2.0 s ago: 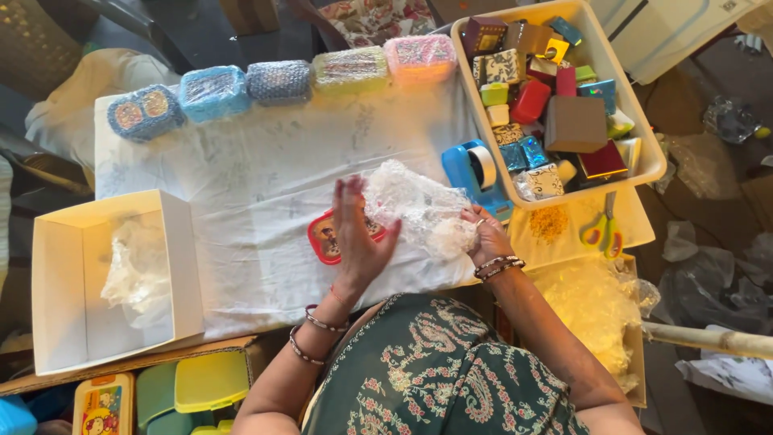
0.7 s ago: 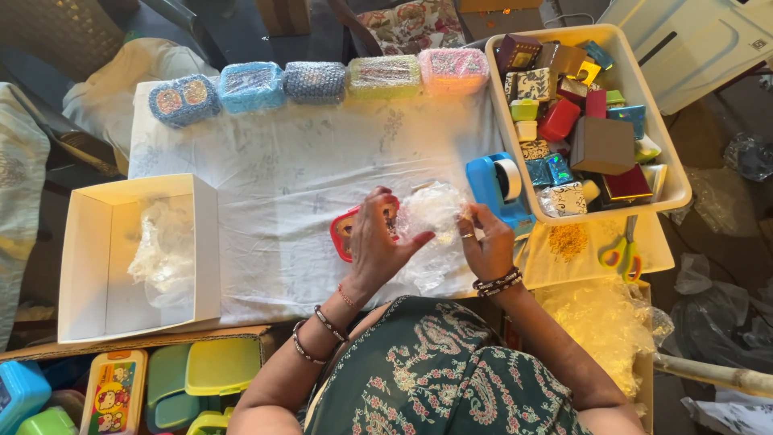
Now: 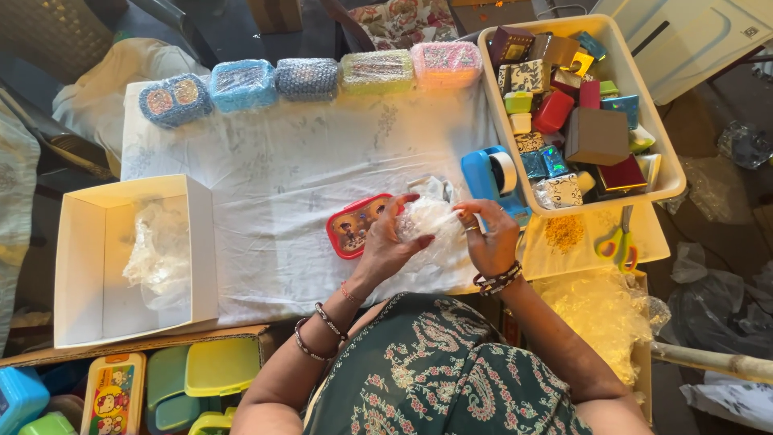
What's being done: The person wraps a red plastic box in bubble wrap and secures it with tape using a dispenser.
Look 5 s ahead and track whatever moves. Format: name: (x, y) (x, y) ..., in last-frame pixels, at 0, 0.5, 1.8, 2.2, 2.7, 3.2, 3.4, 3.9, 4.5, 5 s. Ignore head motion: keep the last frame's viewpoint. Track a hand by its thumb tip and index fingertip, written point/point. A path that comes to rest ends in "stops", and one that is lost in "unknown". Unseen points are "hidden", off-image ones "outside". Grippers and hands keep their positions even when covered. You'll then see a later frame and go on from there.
clear bubble wrap sheet: (430, 225) (432, 230) (420, 243) (423, 224) (427, 226) (427, 233) (426, 232) (430, 240) (422, 245) (419, 248)
left hand: (434, 240)/(416, 197) (419, 232)/(407, 210) (391, 206)/(383, 214) (412, 225)/(406, 223) (421, 232)/(411, 231) (408, 230)/(396, 235) (401, 225)/(392, 227) (424, 235)/(414, 227) (412, 227)/(401, 219) (415, 237)/(406, 221)
right hand: (461, 210)/(459, 208) (458, 210)/(457, 209) (442, 235)/(459, 215) (419, 229)/(436, 211) (428, 228)/(435, 215) (450, 213)/(453, 213) (451, 215)/(450, 212) (433, 228)/(438, 219) (447, 245)/(438, 237) (435, 232)/(436, 223)

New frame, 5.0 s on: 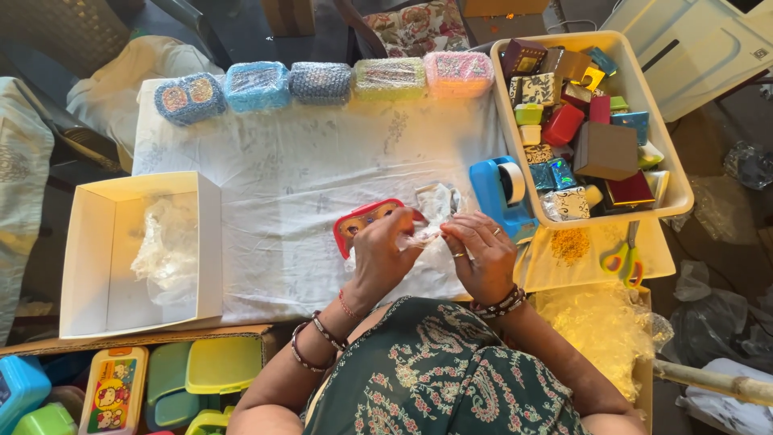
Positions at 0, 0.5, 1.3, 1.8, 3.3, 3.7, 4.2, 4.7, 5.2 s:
clear bubble wrap sheet: (429, 248) (436, 261) (428, 252) (415, 256) (416, 286) (428, 297) (422, 287) (440, 281) (427, 306)
left hand: (425, 237)/(416, 220) (439, 241)/(433, 239) (431, 231)/(415, 219) (418, 216)/(412, 216) (433, 248)/(426, 262) (412, 243)/(417, 252) (406, 252)/(404, 268) (450, 287)/(455, 285) (446, 358)/(445, 355)
right hand: (445, 233)/(446, 224) (453, 229)/(453, 228) (457, 222)/(443, 212) (430, 250)/(427, 241) (448, 265)/(450, 252) (449, 290)/(461, 279) (454, 275)/(462, 268) (454, 261)/(450, 240) (467, 374)/(477, 350)

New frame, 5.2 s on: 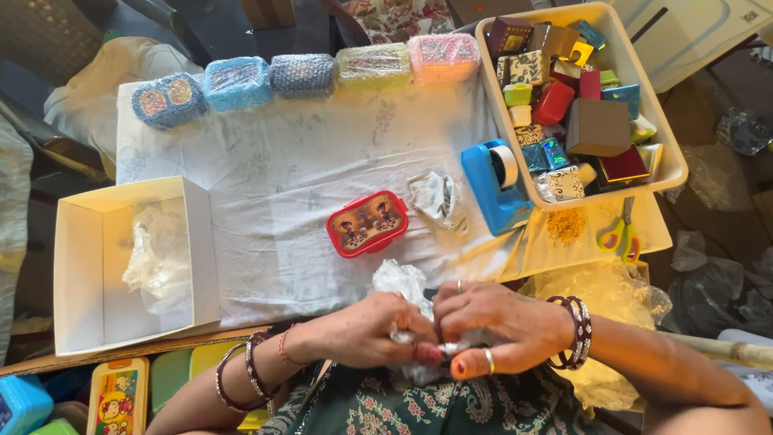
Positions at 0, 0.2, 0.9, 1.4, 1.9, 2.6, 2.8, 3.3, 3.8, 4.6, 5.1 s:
clear bubble wrap sheet: (411, 308) (416, 308) (417, 308) (387, 243) (406, 223) (330, 251) (320, 260) (351, 245) (385, 263) (408, 244) (434, 233)
left hand: (433, 360)/(432, 356) (432, 380)/(407, 369) (357, 324)/(360, 330) (318, 180)/(341, 180) (368, 253)/(356, 171) (298, 227)/(304, 214) (306, 242)/(310, 229) (298, 240)/(277, 215) (392, 243)/(375, 205) (393, 223)/(383, 219) (409, 246)/(389, 259)
right hand: (453, 375)/(463, 349) (449, 391)/(474, 367) (519, 329)/(508, 341) (487, 258)/(442, 199) (444, 243)/(443, 237) (364, 282)/(377, 217) (348, 274)/(347, 241) (424, 230)/(421, 214) (404, 242)/(400, 215) (421, 214)/(420, 205) (494, 175)/(484, 171)

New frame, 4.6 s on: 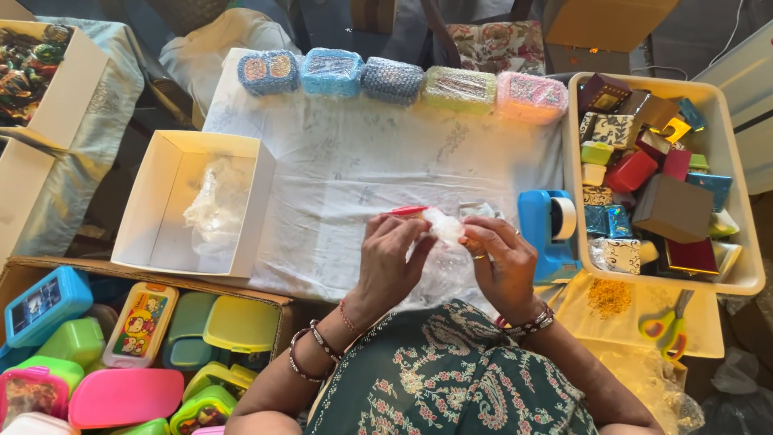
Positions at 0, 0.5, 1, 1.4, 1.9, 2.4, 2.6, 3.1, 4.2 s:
clear bubble wrap sheet: (442, 260) (470, 258) (457, 243) (439, 257) (431, 283) (429, 259) (444, 251) (435, 260) (427, 255)
left hand: (434, 235)/(425, 229) (442, 262)/(420, 269) (413, 236)/(403, 206) (417, 226)/(410, 211) (438, 243)/(444, 224) (366, 197)/(372, 192) (417, 238)/(409, 207) (367, 202)/(375, 203) (399, 229)/(402, 211)
right hand: (464, 235)/(464, 226) (548, 219)/(539, 212) (555, 201)/(540, 203) (511, 214)/(521, 190) (444, 247)/(450, 240) (473, 250)/(474, 256) (485, 240)/(484, 248) (618, 215)/(623, 223) (491, 232)/(487, 196)

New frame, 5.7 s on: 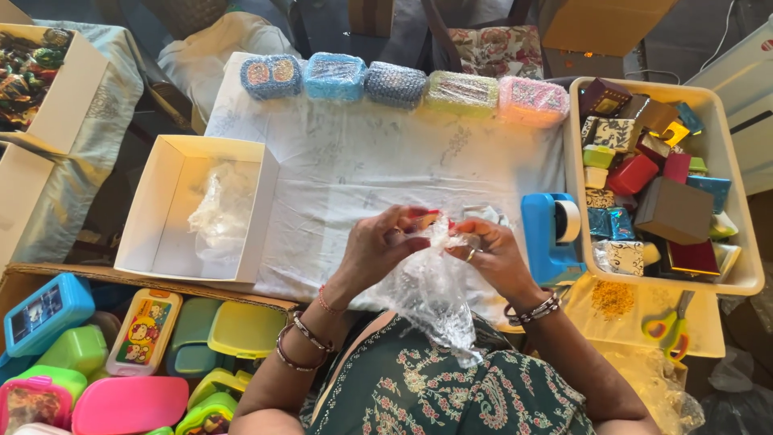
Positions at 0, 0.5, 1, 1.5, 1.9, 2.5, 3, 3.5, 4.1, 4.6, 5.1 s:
clear bubble wrap sheet: (435, 280) (420, 274) (424, 249) (426, 264) (434, 249) (429, 232) (413, 229) (428, 238) (421, 264) (409, 263) (402, 268)
left hand: (424, 240)/(419, 214) (423, 240)/(415, 221) (398, 212)/(390, 213) (414, 234)/(400, 217) (357, 212)/(352, 202) (381, 203)/(382, 189) (396, 241)/(427, 225) (435, 237)/(431, 210) (428, 224)/(419, 232) (419, 226)/(421, 224) (426, 227)/(410, 219)
right hand: (450, 250)/(452, 237) (452, 248)/(450, 244) (497, 223)/(497, 222) (480, 237)/(475, 227) (502, 218)/(500, 221) (492, 225)/(490, 234) (458, 245)/(464, 194) (450, 241)/(451, 231) (448, 252)/(446, 233) (449, 253)/(449, 255) (452, 263)/(453, 258)

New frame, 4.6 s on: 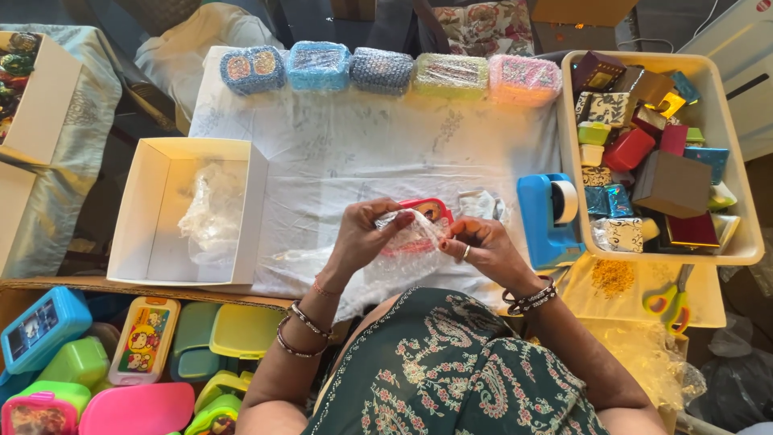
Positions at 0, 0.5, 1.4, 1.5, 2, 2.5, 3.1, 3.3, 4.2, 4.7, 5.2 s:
clear bubble wrap sheet: (405, 256) (398, 262) (426, 242) (432, 239) (443, 250) (452, 234) (451, 219) (460, 223) (448, 240) (440, 230) (410, 231)
left hand: (413, 218)/(414, 216) (419, 219)/(403, 212) (410, 203)/(404, 199) (411, 204)/(410, 202) (437, 239)/(440, 221) (423, 223)/(428, 218) (410, 230)/(415, 233) (390, 216)/(402, 220) (362, 196)/(366, 175) (422, 232)/(428, 209) (340, 199)/(339, 173)
right hand: (445, 243)/(445, 245) (448, 254)/(449, 248) (486, 220)/(482, 220) (495, 212)/(489, 211) (476, 220)/(473, 214) (520, 200)/(501, 187) (513, 193)/(501, 195) (533, 184)/(524, 184) (498, 218)/(493, 200) (472, 216)/(468, 208) (491, 221)/(486, 207)

